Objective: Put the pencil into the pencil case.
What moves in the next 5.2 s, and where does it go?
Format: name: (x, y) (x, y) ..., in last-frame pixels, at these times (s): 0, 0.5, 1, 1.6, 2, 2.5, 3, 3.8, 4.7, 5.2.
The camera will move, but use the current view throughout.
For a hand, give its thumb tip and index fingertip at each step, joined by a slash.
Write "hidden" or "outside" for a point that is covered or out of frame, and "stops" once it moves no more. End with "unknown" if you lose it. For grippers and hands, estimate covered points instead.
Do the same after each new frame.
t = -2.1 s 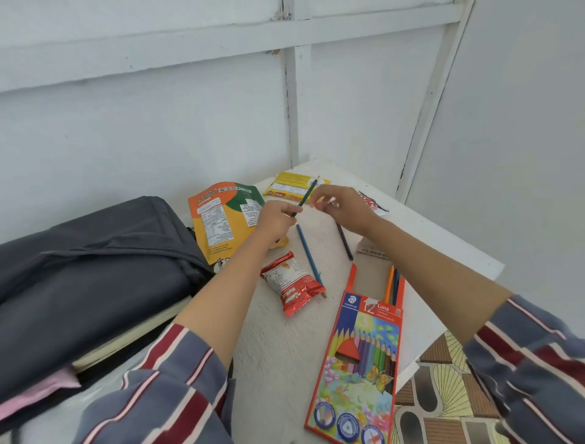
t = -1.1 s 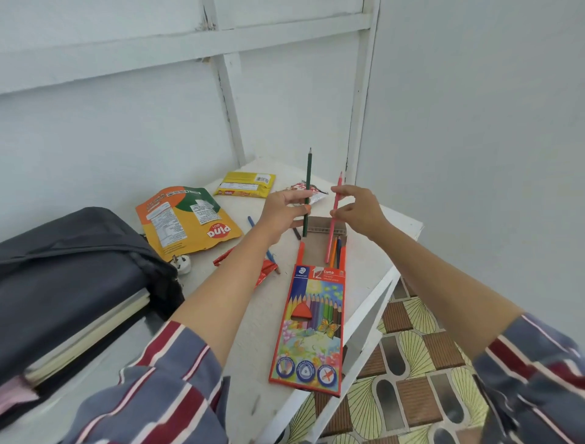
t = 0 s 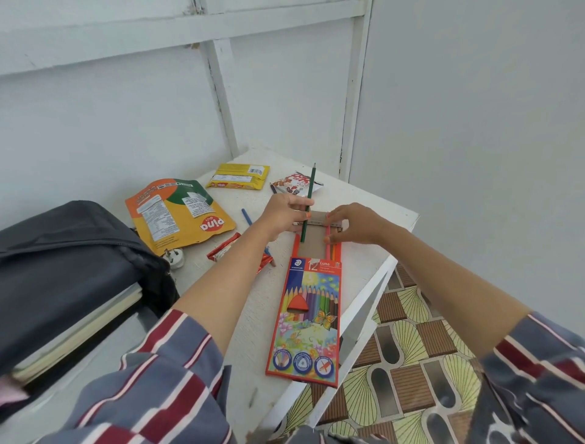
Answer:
dark green pencil: (308, 203) (311, 211) (324, 211) (328, 221) (326, 245) stops
dark purple pencil: (273, 189) (273, 189) (273, 189) (273, 189) (273, 189) (273, 189) (273, 189) (273, 204) (295, 178) (319, 186)
blue pencil: (258, 237) (258, 237) (258, 237) (258, 237) (258, 237) (258, 237) (258, 237) (258, 242) (268, 207) (287, 180)
left hand: (308, 216)/(312, 203) (311, 223)/(316, 209) (322, 225)/(327, 213) (301, 226)/(310, 205) (300, 226)/(310, 209) (281, 205)/(288, 194) (236, 224)/(260, 214) (247, 233)/(257, 232) (244, 213)/(254, 210) (282, 191)/(297, 179)
right hand: (325, 239)/(324, 222) (328, 237)/(328, 232) (326, 202)/(332, 177) (325, 211)/(326, 180) (317, 238)/(315, 221) (321, 204)/(313, 202) (281, 203)/(274, 196) (275, 203)/(268, 199) (298, 181)/(289, 169) (321, 191)/(314, 177)

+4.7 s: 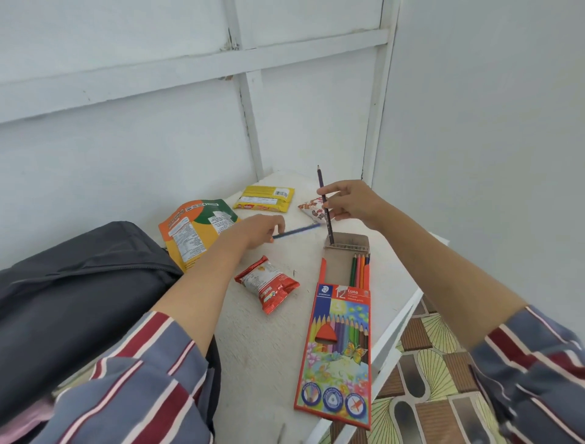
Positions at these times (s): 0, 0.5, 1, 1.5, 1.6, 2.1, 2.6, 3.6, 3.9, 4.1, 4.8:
dark purple pencil: (325, 205) (351, 218) (359, 235) (351, 257) (350, 259) (351, 274) (350, 273) (350, 273) (350, 273) (350, 273) hidden
blue pencil: (294, 232) (316, 207) (331, 224) (327, 224) (329, 226) (331, 228) (339, 240) (343, 265) (345, 278) (345, 274) hidden
left hand: (271, 236)/(280, 233) (310, 216)/(325, 205) (329, 236)/(340, 220) (325, 237)/(335, 222) (327, 238)/(337, 222) (329, 239)/(340, 225) (337, 251)/(345, 238) (344, 266)/(346, 246) (344, 269)/(347, 262) (344, 260)/(346, 257) (188, 252)/(188, 230)
right hand: (327, 207)/(317, 195) (350, 217)/(342, 203) (359, 234)/(356, 223) (346, 260)/(345, 238) (347, 261)/(347, 244) (346, 259)/(343, 256) (355, 252)/(346, 248) (359, 247)/(349, 243) (363, 250)/(352, 245) (363, 250)/(352, 244) (234, 245)/(227, 226)

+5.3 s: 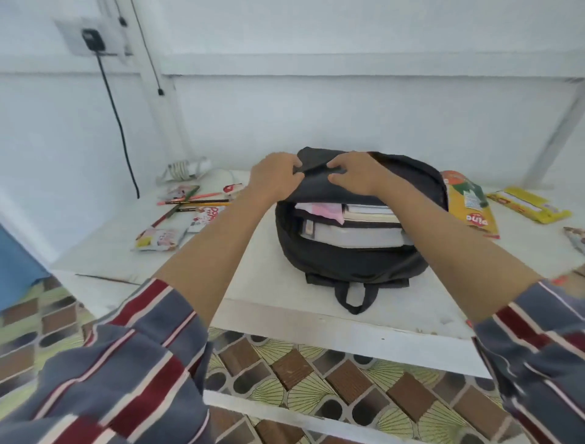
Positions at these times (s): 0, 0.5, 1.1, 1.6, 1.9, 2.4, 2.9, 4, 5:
light green pencil: (186, 198) (186, 198) (186, 198) (184, 198) (181, 196) (174, 182) (228, 147) (558, 235) outside
dark brown pencil: hidden (202, 205) (202, 205) (197, 207) (198, 202) (195, 180) (249, 156) outside outside
left hand: (300, 168)/(299, 159) (167, 191)/(168, 190) (170, 205)/(170, 202) (177, 213)/(179, 206) (172, 208)/(178, 202) (163, 193)/(172, 186) (212, 165)/(223, 154) (527, 250)/(546, 239) (559, 266)/(580, 257)
right hand: (331, 174)/(327, 161) (206, 186)/(205, 178) (192, 195)/(188, 193) (197, 199)/(192, 200) (200, 193)/(194, 196) (199, 175)/(191, 176) (249, 158)/(243, 154) outside outside

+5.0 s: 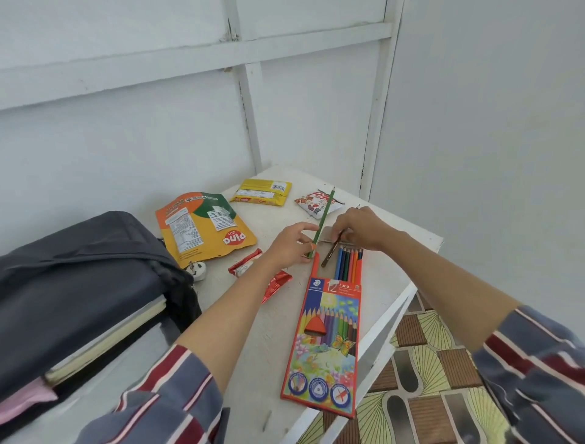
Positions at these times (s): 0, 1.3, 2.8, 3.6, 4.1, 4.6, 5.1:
light green pencil: (322, 222) (320, 215) (322, 216) (327, 219) (328, 212) (341, 230) (335, 243)
dark brown pencil: (336, 242) (349, 251) (332, 260) (333, 267) stops
left hand: (312, 246)/(318, 228) (313, 241)/(316, 225) (315, 240)/(319, 223) (319, 243)/(322, 226) (323, 243)/(320, 223) (334, 251)/(331, 222) (338, 243)/(337, 230)
right hand: (343, 234)/(331, 239) (336, 235)/(340, 218) (333, 244)/(326, 238) (333, 252)/(329, 243) (340, 244)/(331, 238) (343, 245)/(335, 239) (350, 243)/(337, 238)

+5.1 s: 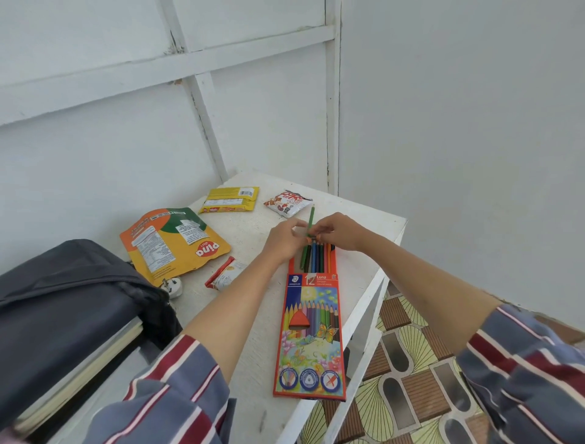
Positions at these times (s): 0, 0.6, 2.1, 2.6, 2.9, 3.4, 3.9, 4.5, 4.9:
light green pencil: (308, 238) (309, 244) (305, 259) (305, 264) (306, 256) hidden hidden hidden hidden
left hand: (310, 238)/(308, 225) (311, 244)/(304, 243) (308, 249)/(307, 237) (309, 254)/(304, 252) (286, 233)/(283, 227) (57, 284)/(59, 267) outside unknown
right hand: (322, 236)/(310, 234) (325, 239)/(315, 232) (323, 242)/(320, 235) (323, 243)/(320, 233) (318, 234)/(315, 225) (123, 270)/(115, 255) outside outside outside

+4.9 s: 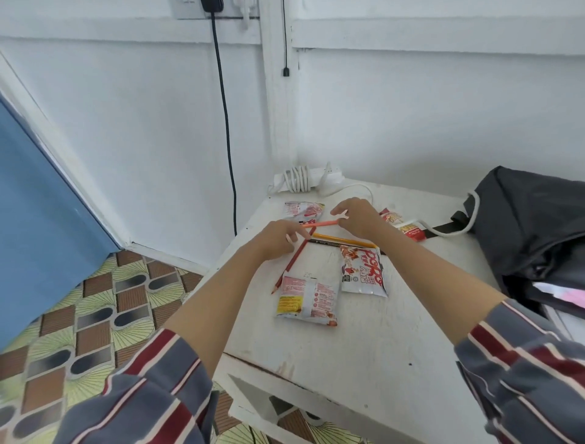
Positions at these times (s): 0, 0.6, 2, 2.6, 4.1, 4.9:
dark red pencil: (294, 258) (298, 252) (285, 267) (282, 216) outside outside
peach pencil: (320, 223) (319, 225) (358, 241) (351, 193) outside outside
left hand: (289, 245)/(308, 239) (294, 252)/(305, 250) (268, 254)/(277, 259) (259, 229)/(272, 223) outside outside
right hand: (340, 219)/(333, 212) (343, 223)/(335, 223) (364, 238)/(339, 235) (362, 195)/(352, 195) outside outside

